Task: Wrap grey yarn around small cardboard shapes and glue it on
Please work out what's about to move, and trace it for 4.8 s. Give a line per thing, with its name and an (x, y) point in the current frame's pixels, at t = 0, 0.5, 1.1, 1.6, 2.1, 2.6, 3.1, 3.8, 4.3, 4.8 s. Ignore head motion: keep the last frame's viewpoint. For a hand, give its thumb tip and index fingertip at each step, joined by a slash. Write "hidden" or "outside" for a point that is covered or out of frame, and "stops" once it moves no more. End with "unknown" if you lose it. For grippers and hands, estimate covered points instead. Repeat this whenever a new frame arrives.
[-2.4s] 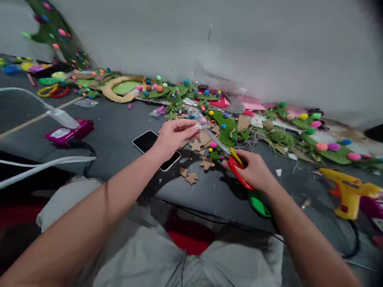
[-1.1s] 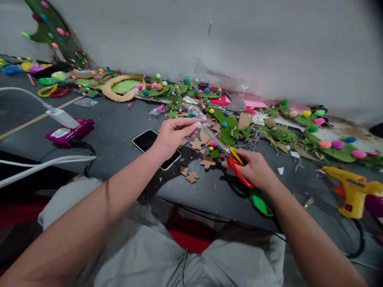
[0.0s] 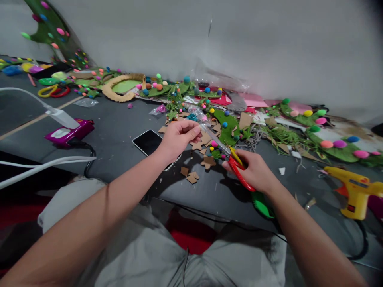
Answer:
red and yellow handled scissors: (230, 155) (230, 154) (230, 154) (229, 153) (232, 153) (248, 144) (237, 153) (233, 156) stops
small white paper piece: (201, 127) (201, 126) (200, 126) (200, 126) (203, 132) (204, 131) (200, 127) (205, 129) (208, 130) (192, 113)
left hand: (205, 129)/(202, 132) (204, 130)/(202, 132) (203, 130)/(201, 133) (203, 130)/(200, 131) (207, 134)/(203, 136) (207, 132)/(204, 133) (203, 131)/(202, 131) (192, 128)/(195, 132) (211, 132)/(209, 130) (193, 114)/(192, 115)
right hand: (222, 166)/(235, 167) (221, 167)/(234, 167) (222, 166)/(235, 170) (220, 164)/(234, 169) (221, 163)/(238, 168) (260, 144)/(238, 169) (260, 151)/(239, 185) (250, 155)/(237, 187) (247, 157)/(237, 187) (247, 158)/(236, 187)

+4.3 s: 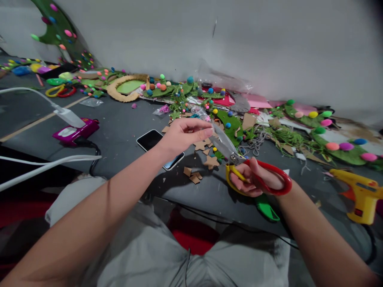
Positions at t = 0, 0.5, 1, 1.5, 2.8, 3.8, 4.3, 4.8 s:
red and yellow handled scissors: (236, 157) (236, 158) (238, 155) (244, 150) (238, 154) (232, 156) stops
small white paper piece: (212, 130) (197, 113) hidden hidden (198, 125) (206, 130) stops
left hand: (216, 132)/(214, 130) (198, 114)/(196, 116) (182, 126)/(189, 117) (192, 138)/(195, 135) (202, 129)/(199, 119) (207, 132)/(196, 124) (208, 134)/(194, 126) (206, 134)/(195, 127)
right hand: (252, 158)/(241, 188) (252, 159)/(240, 188) (254, 155)/(242, 185) (258, 150)/(245, 179) (227, 166)/(241, 167) (221, 168)/(236, 170) stops

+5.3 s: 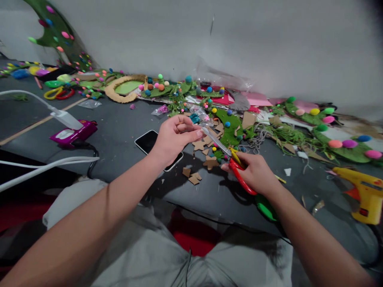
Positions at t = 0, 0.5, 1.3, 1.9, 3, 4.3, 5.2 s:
red and yellow handled scissors: (231, 155) (231, 155) (232, 156) (232, 156) (235, 156) (233, 155) (256, 144)
small white paper piece: (205, 130) (206, 130) (207, 126) (206, 127) (204, 128) (207, 132) (188, 126)
left hand: (205, 134)/(193, 126) (206, 134)/(195, 126) (211, 129)/(210, 134) (211, 130)/(209, 134) (206, 132)/(203, 130) (208, 136)/(207, 133) (190, 129)/(193, 121)
right hand: (220, 166)/(235, 170) (222, 163)/(240, 170) (222, 163)/(240, 176) (223, 162)/(241, 173) (224, 165)/(237, 170) (222, 165)/(239, 173) (245, 154)/(262, 159)

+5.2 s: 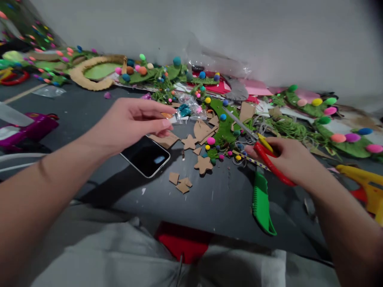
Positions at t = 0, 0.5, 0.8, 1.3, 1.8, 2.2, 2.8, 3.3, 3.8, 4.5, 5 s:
red and yellow handled scissors: (257, 141) (270, 135) (277, 137) (282, 134) (273, 130) (255, 148) (233, 155) (233, 157) stops
small white paper piece: (172, 120) (163, 130) (165, 131) (168, 131) (183, 130) (185, 129) (195, 134) stops
left hand: (175, 124)/(179, 113) (167, 128)/(163, 123) unknown
right hand: (243, 153)/(263, 159) (261, 152)/(278, 154) (273, 155)/(282, 148) (283, 153)/(292, 144) (271, 150)/(276, 141) (250, 168)/(262, 158) (233, 177)/(239, 165) (233, 178)/(238, 169) (235, 174)/(241, 167) (233, 181)/(242, 175) (233, 182)/(241, 176)

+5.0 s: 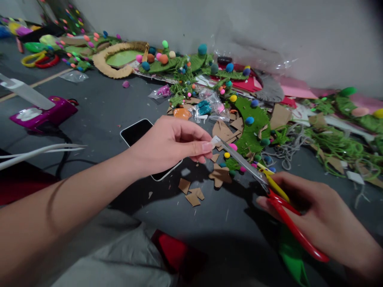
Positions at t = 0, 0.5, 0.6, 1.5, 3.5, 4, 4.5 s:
red and yellow handled scissors: (266, 182) (265, 183) (265, 182) (304, 144) (339, 153) stops
small white paper piece: (215, 142) (215, 142) (215, 142) (173, 134) (160, 110) stops
tangle of grey yarn: (288, 147) (288, 147) (288, 147) (288, 147) (291, 148) (304, 151) (319, 158)
left hand: (216, 147)/(214, 151) (215, 148)/(213, 151) (215, 148)/(213, 151) (175, 143)/(171, 139) unknown
right hand: (255, 206)/(267, 199) (258, 201)/(266, 199) (261, 200)/(268, 200) (286, 163)/(299, 157) (300, 154)/(296, 149) (323, 143)/(324, 142) (367, 110)/(369, 96)

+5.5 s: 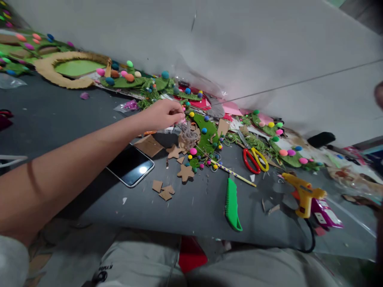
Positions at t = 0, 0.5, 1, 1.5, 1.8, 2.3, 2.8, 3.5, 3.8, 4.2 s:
tangle of grey yarn: (187, 132) (182, 132) (176, 131) (168, 131) (168, 131) (169, 130) (169, 130) (171, 121) stops
rounded cardboard star: (186, 172) (186, 172) (186, 172) (189, 174) (192, 173) (207, 178) (211, 174) (190, 149) (193, 157) (193, 160)

